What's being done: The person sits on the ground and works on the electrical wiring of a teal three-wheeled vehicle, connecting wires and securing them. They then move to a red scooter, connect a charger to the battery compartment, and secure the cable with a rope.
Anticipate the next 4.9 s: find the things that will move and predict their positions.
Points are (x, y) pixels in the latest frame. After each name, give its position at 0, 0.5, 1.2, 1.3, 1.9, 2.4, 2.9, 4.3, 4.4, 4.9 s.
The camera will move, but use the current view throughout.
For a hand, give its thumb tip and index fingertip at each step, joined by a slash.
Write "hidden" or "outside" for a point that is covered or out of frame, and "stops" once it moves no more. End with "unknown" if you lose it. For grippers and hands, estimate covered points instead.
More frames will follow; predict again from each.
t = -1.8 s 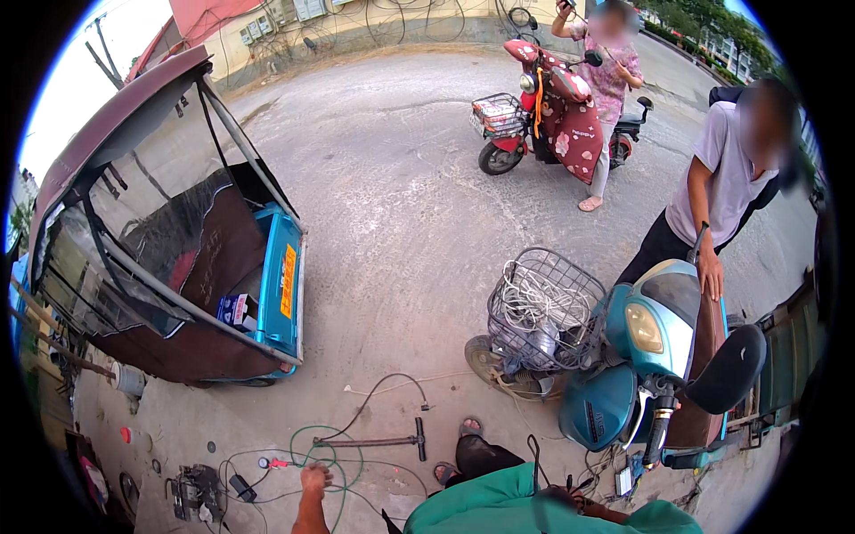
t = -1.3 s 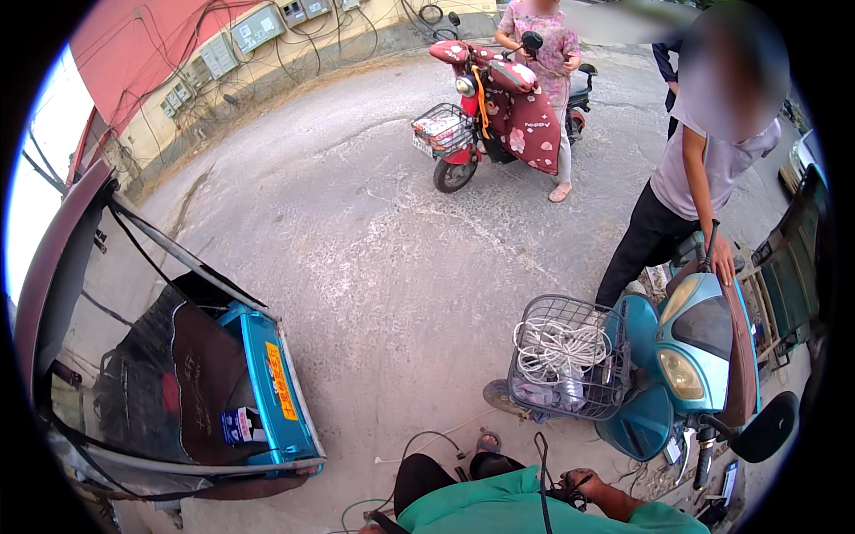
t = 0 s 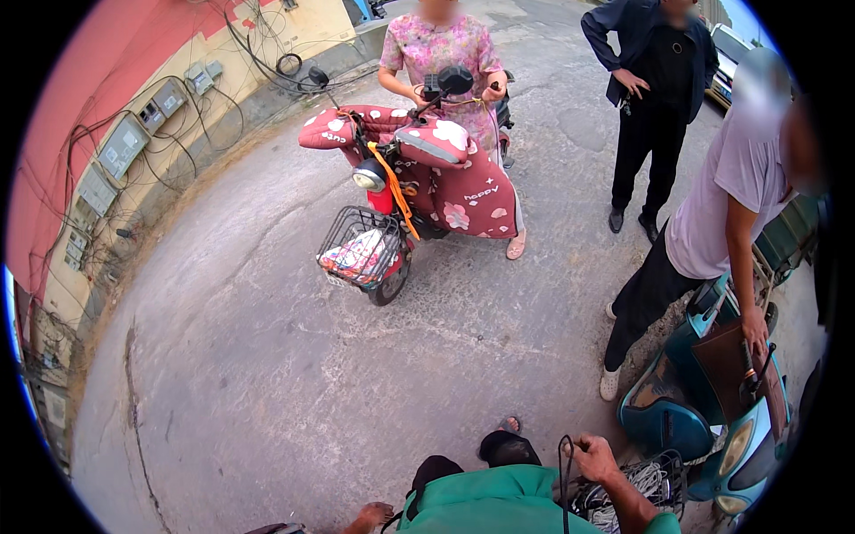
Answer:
black battery charger with cable and plug: (433, 85) (433, 85) (433, 85) (433, 85) (459, 96) (457, 84) (459, 78) (467, 80) (466, 79) (459, 78)
left hand: (389, 516)/(392, 511) (392, 388)/(395, 390) (503, 116)/(490, 107) (504, 109)/(488, 102) (488, 98)/(483, 103) (479, 110)/(481, 114) (509, 118)/(507, 100) (518, 124)/(517, 106) stops
right hand: (569, 449)/(570, 449) (561, 329)/(557, 330) (573, 250)/(569, 253) (579, 235)/(576, 238) (556, 156)/(553, 159) (501, 113)/(499, 103) (510, 123)/(505, 118) (517, 130)/(513, 120) stops

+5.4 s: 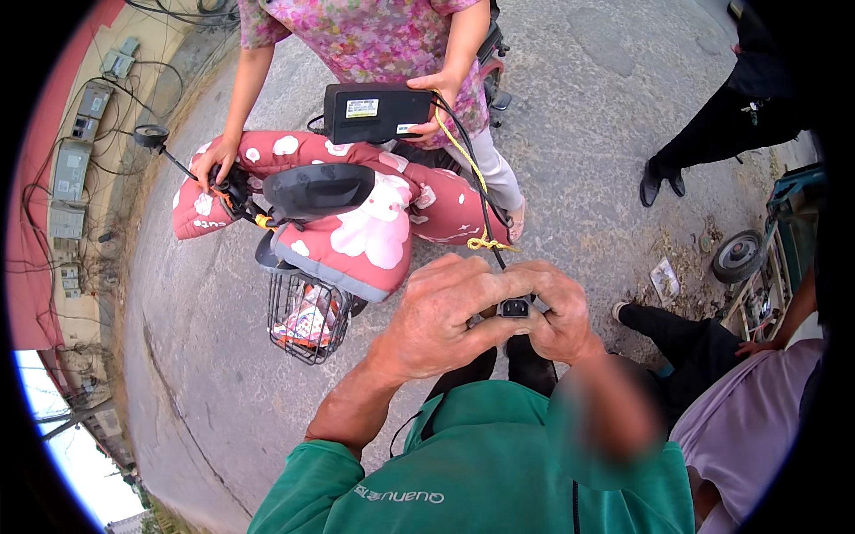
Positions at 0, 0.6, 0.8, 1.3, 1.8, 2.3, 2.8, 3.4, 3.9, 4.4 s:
black battery charger with cable and plug: (378, 113) (377, 115) (379, 114) (384, 108) (392, 102) (399, 93) (402, 88) (420, 90) (422, 89) (413, 82)
left hand: (519, 325)/(525, 286) (518, 328)/(522, 288) (514, 328)/(518, 287) (507, 310)/(503, 297) (495, 309)/(485, 291) (508, 310)/(515, 265) (510, 302)/(514, 253) (490, 299)/(483, 256) (417, 265)/(428, 245) (439, 285)/(434, 248)
right hand: (519, 303)/(510, 280) (517, 301)/(504, 277) (519, 297)/(508, 271) (511, 293)/(504, 266) (499, 292)/(501, 264) (511, 292)/(509, 267) (510, 285)/(508, 259) (498, 292)/(505, 265) (493, 275)/(492, 253) (486, 281)/(482, 263)

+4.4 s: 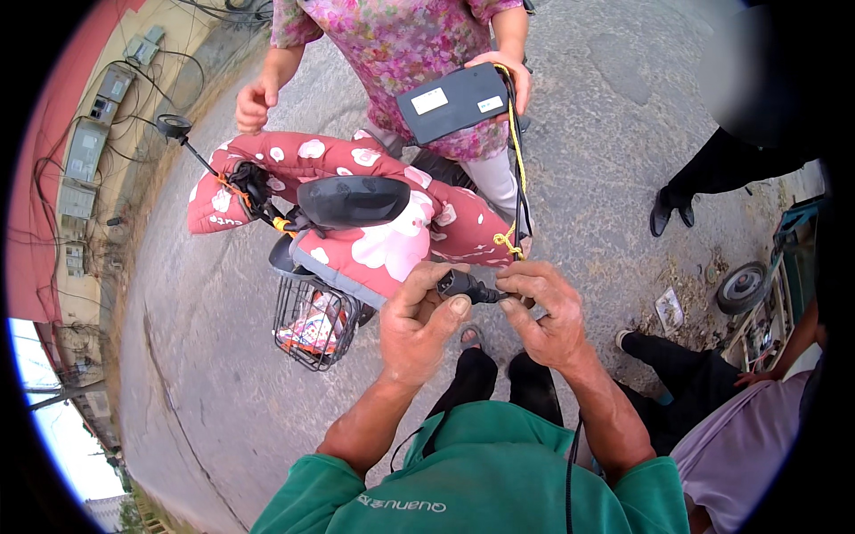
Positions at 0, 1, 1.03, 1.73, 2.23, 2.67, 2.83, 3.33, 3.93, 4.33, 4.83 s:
black battery charger with cable and plug: (453, 103) (455, 87) (458, 85) (454, 93) (456, 93) (454, 95) (453, 99) (452, 97) (448, 84) (442, 46) (426, 31)
left hand: (464, 303)/(460, 267) (497, 342)/(507, 311) (499, 345)/(506, 312) (496, 363)/(500, 331) (527, 319)/(535, 282) (530, 301)/(543, 251) (527, 305)/(539, 251) (533, 307)/(539, 251) (534, 305)/(544, 253) (533, 307)/(530, 257) (523, 332)/(508, 336)
right hand: (506, 302)/(505, 285) (523, 284)/(505, 293) (527, 283)/(509, 292) (543, 304)/(537, 311) (551, 316)/(547, 306) (551, 318)/(556, 277) (549, 317)/(552, 276) (555, 311)/(553, 273) (556, 299)/(553, 269) (550, 280)/(543, 271) (522, 273)/(520, 280)

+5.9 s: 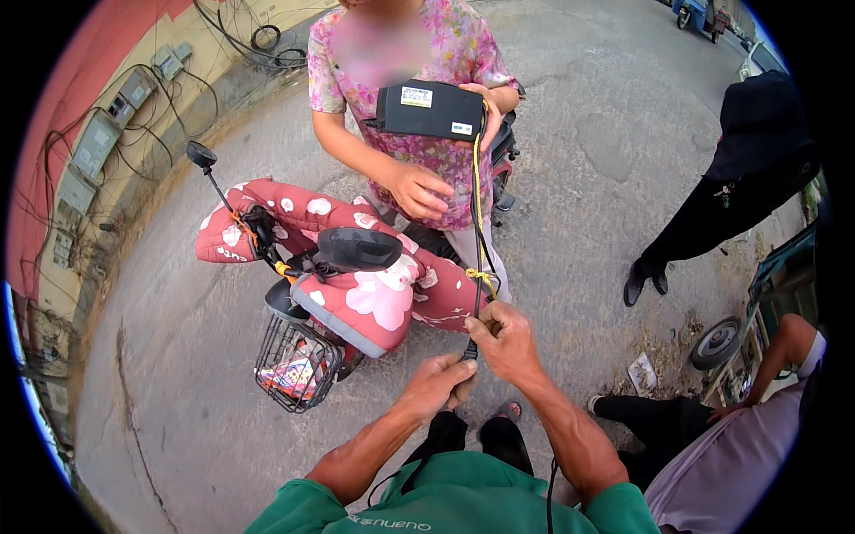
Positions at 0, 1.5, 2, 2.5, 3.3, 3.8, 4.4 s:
black battery charger with cable and plug: (430, 111) (429, 139) (418, 134) (417, 136) (417, 134) (414, 127) (410, 132)
left hand: (472, 362)/(472, 380) (451, 371)/(462, 368) (471, 372)/(467, 331) (471, 364)/(466, 323) (477, 366)/(475, 335) (475, 371)/(474, 337) (466, 357)/(469, 337)
right hand: (470, 320)/(480, 329) (483, 325)/(472, 337) (481, 314)/(462, 326) (475, 320)/(462, 329) (476, 320)/(466, 336) (487, 312)/(466, 322) (502, 309)/(474, 312)

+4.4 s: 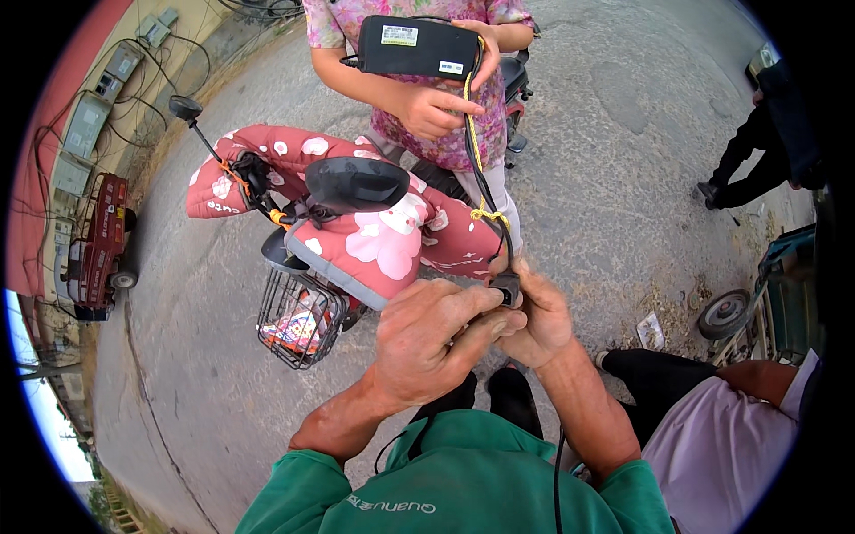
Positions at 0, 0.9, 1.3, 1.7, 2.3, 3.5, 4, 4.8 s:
black battery charger with cable and plug: (418, 48) (426, 47) (426, 49) (426, 52) (433, 64) (448, 78) (449, 78) (437, 72)
left hand: (488, 318)/(494, 294) (485, 323)/(495, 301) (495, 349)/(509, 315) (489, 352)/(494, 303) (496, 326)/(518, 292) (510, 323)/(526, 289) (512, 323)/(531, 292) (510, 333)/(519, 295)
right hand: (527, 259)/(495, 261) (529, 260)/(504, 268) (526, 267)/(500, 273) (519, 267)/(495, 275) (531, 303)/(536, 283) (547, 318)/(560, 309) (543, 330)/(557, 320) (529, 333)/(542, 298)

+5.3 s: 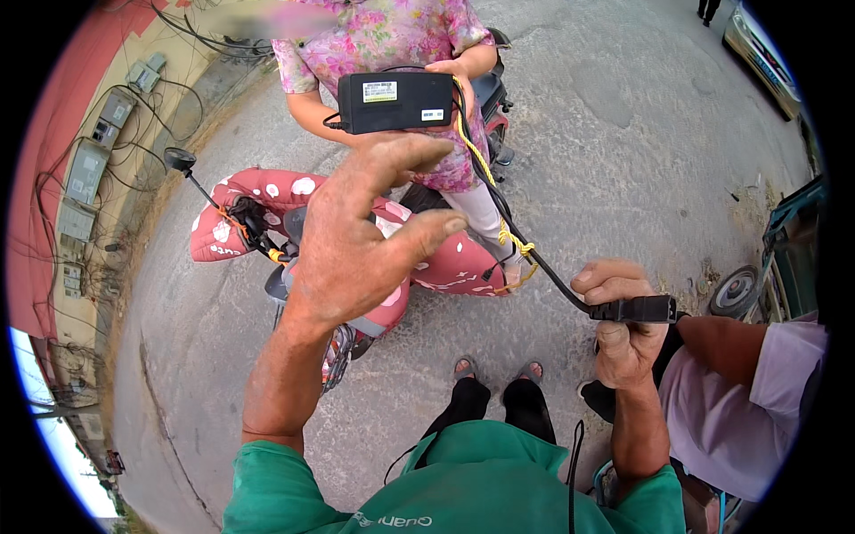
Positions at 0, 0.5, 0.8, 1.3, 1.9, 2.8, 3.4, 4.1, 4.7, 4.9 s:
black battery charger with cable and plug: (395, 103) (469, 141) (489, 179) (461, 404) (277, 464) (171, 396) (152, 311) (163, 220) (205, 126) (217, 115)
left hand: (452, 222)/(438, 149) (419, 161)/(405, 103) (433, 203)/(414, 148) (441, 427)/(431, 371) (287, 479)/(294, 451) (177, 415)/(197, 404) (167, 325)/(182, 320) (170, 238)/(188, 239) (203, 133)/(221, 135) (213, 121)/(233, 126)
right hand: (596, 330)/(592, 293) (703, 393)/(683, 357) (708, 416)/(698, 385) (690, 406)/(679, 384) (302, 458)/(318, 437) (167, 340)/(177, 345) (155, 268)/(162, 271) (175, 172)/(176, 177) (225, 129)/(224, 129) (247, 108)/(246, 109)

